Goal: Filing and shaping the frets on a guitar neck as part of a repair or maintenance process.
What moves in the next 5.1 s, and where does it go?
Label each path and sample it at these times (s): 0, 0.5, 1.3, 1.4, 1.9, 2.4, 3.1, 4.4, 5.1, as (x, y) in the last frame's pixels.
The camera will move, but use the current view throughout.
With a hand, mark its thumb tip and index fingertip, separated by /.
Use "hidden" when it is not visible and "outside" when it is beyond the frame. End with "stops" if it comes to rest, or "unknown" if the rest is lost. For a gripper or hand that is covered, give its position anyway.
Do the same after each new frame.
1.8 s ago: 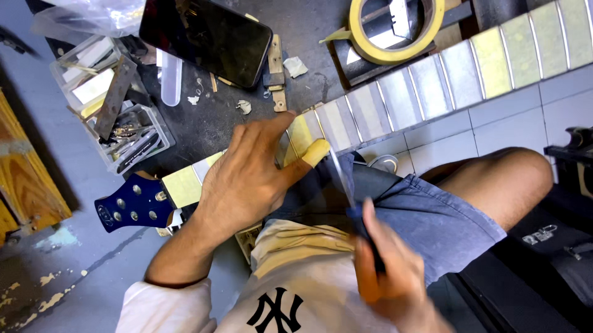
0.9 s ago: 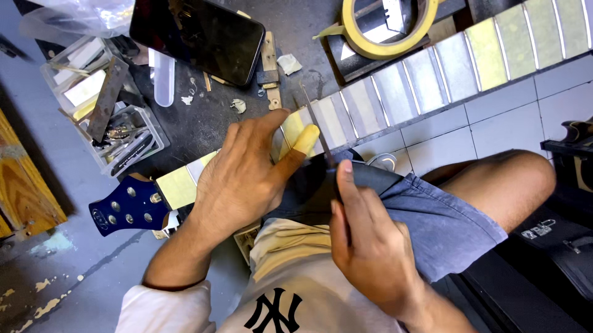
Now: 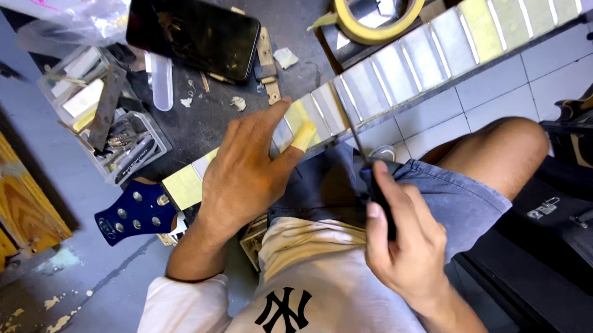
fret file with black and blue handle: (363, 159) (356, 192) (358, 190) (353, 183) (330, 135) (346, 171) (351, 181) (339, 154) (345, 181)
left hand: (298, 145)/(285, 104) (270, 151)/(319, 133) (297, 151)/(311, 131) (296, 151)/(313, 132) (281, 143)/(305, 132) (293, 143)/(302, 126) (278, 149)/(312, 128) (282, 147)/(316, 134) (283, 149)/(303, 144)
right hand: (371, 204)/(377, 169) (363, 224)/(362, 202) (361, 219)/(365, 188) (359, 215)/(363, 183) (337, 186)/(345, 141) (347, 207)/(353, 165) (356, 223)/(352, 186) (349, 198)/(354, 163) (354, 219)/(352, 190)

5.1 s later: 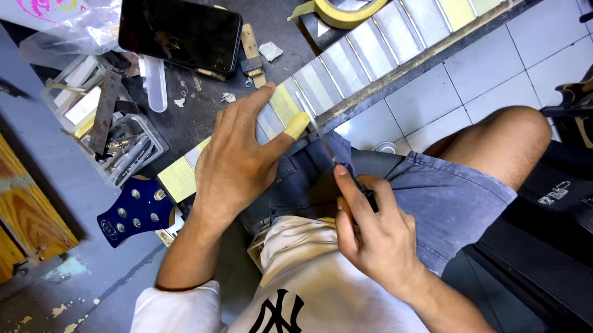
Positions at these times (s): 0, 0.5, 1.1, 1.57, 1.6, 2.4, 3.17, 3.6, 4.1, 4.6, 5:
fret file with black and blue handle: (336, 164) (339, 153) (340, 164) (339, 156) (345, 164) (349, 185) (377, 136) (347, 171) (347, 174) (351, 169) (356, 163)
left hand: (274, 136)/(292, 128) (281, 135)/(302, 124) (292, 135)/(289, 123) (288, 136)/(282, 101) (292, 135)/(279, 97) (298, 142)/(278, 98) (282, 141)/(274, 91) (284, 138)/(297, 127) (297, 135)/(273, 90) (302, 135)/(275, 90) (295, 136)/(273, 90)
right hand: (349, 201)/(344, 171) (349, 189)/(350, 153) (354, 197)/(352, 168) (351, 193)/(346, 161) (357, 199)/(349, 170) (364, 225)/(346, 184) (384, 176)/(394, 137) (360, 203)/(355, 178) (362, 204)/(355, 179) (361, 202)/(357, 174) (366, 195)/(366, 168)

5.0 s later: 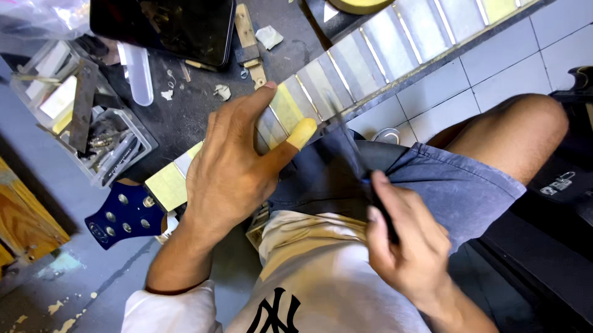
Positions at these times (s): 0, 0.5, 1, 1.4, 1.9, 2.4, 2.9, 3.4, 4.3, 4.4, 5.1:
fret file with black and blue handle: (362, 173) (355, 181) (327, 131) (329, 135) (392, 141) (358, 163) (327, 134) (333, 138) (319, 124) (341, 159) (318, 124)
left hand: (296, 143)/(270, 91) (300, 139)/(272, 86) (295, 142)/(281, 101) (299, 140)/(271, 86) (280, 136)/(286, 114) (279, 143)/(287, 146) (277, 128)/(300, 124) (277, 137)/(294, 135) (280, 133)/(290, 130) (286, 134)/(293, 129) (277, 135)/(296, 116)
right hand: (372, 209)/(374, 180) (369, 210)/(362, 183) (344, 189)/(342, 148) (344, 188)/(343, 148) (398, 191)/(412, 146) (377, 204)/(377, 165) (346, 185)/(341, 147) (354, 183)/(352, 139) (340, 180)/(332, 140) (355, 199)/(347, 167) (342, 181)/(333, 137)

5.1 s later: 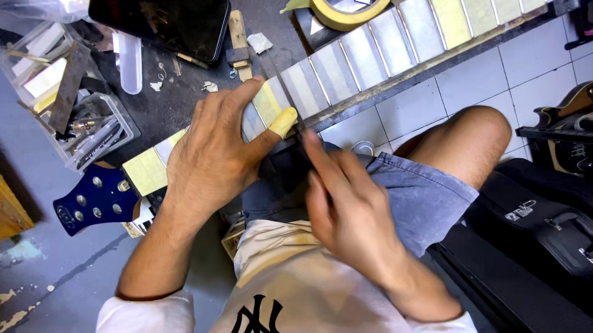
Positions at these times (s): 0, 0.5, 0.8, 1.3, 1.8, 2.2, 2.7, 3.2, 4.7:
fret file with black and blue handle: (300, 128) (329, 181) (302, 122) (315, 123) (333, 192) (336, 191) (324, 157) (328, 180) (340, 165)
left hand: (261, 135)/(280, 119) (272, 138)/(274, 111) (267, 131)/(277, 122) (265, 132)/(274, 127) (270, 133)/(280, 129) (273, 132)/(280, 127) (275, 135)/(263, 141) (283, 140)/(271, 138) (279, 134)/(267, 134)
right hand: (318, 183)/(313, 140) (339, 216)/(337, 177) (320, 172)/(317, 127) (331, 163)/(331, 117) (347, 226)/(346, 189) (349, 219)/(345, 184) (339, 200)/(342, 158) (335, 210)/(338, 175) (348, 205)/(353, 168)

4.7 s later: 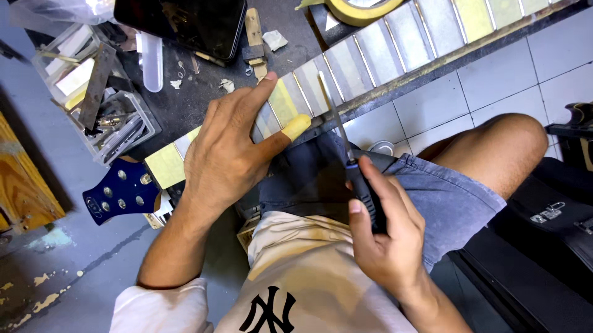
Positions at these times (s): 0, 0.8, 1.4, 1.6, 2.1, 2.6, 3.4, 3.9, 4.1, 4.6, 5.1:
fret file with black and blue handle: (350, 159) (343, 159) (334, 165) (321, 142) (317, 133) (345, 186) (342, 180) (372, 148) (384, 161) (333, 176) (334, 172)
left hand: (289, 129)/(277, 129) (291, 131)/(270, 80) (295, 134)/(272, 80) (295, 135)/(270, 80) (292, 133)/(271, 82) (293, 135)/(273, 82) (291, 133)/(274, 81) (303, 148)/(298, 123) (290, 157)/(283, 152) (267, 139)/(289, 132) (260, 132)/(302, 115)
right hand: (359, 199)/(364, 162) (349, 195)/(352, 162) (343, 198)/(338, 166) (334, 187)/(329, 151) (330, 180)/(326, 142) (352, 214)/(355, 177) (351, 215)/(353, 176) (376, 187)/(385, 147) (392, 199)/(398, 160) (340, 219)/(340, 184) (339, 206)/(345, 170)

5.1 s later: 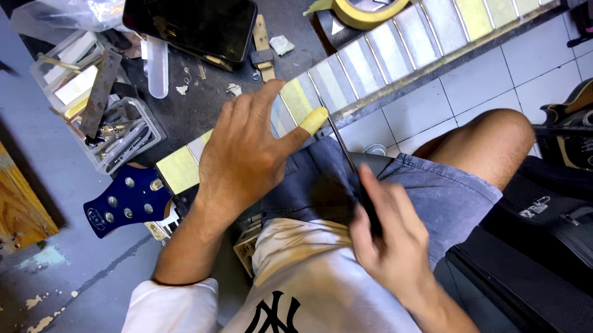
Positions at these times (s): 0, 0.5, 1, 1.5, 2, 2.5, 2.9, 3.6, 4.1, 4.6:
fret file with black and blue handle: (353, 169) (352, 168) (349, 172) (352, 170) (327, 115) (355, 179) (343, 155) (432, 130) (361, 171) (363, 173)
left hand: (275, 134)/(319, 115) (279, 138)/(316, 118) (286, 135)/(309, 127) (270, 136)/(320, 118) (278, 133)/(309, 126) (276, 139)/(310, 122) (275, 137)/(311, 121) (301, 136)/(286, 129) (307, 142)/(287, 129) (307, 142)/(288, 122)
right hand: (359, 203)/(365, 166) (359, 203)/(363, 165) (358, 209)/(362, 182) (357, 206)/(360, 177) (336, 164)/(337, 120) (363, 216)/(361, 187) (348, 205)/(347, 158) (429, 168)/(449, 132) (378, 197)/(362, 163) (383, 195)/(363, 167)

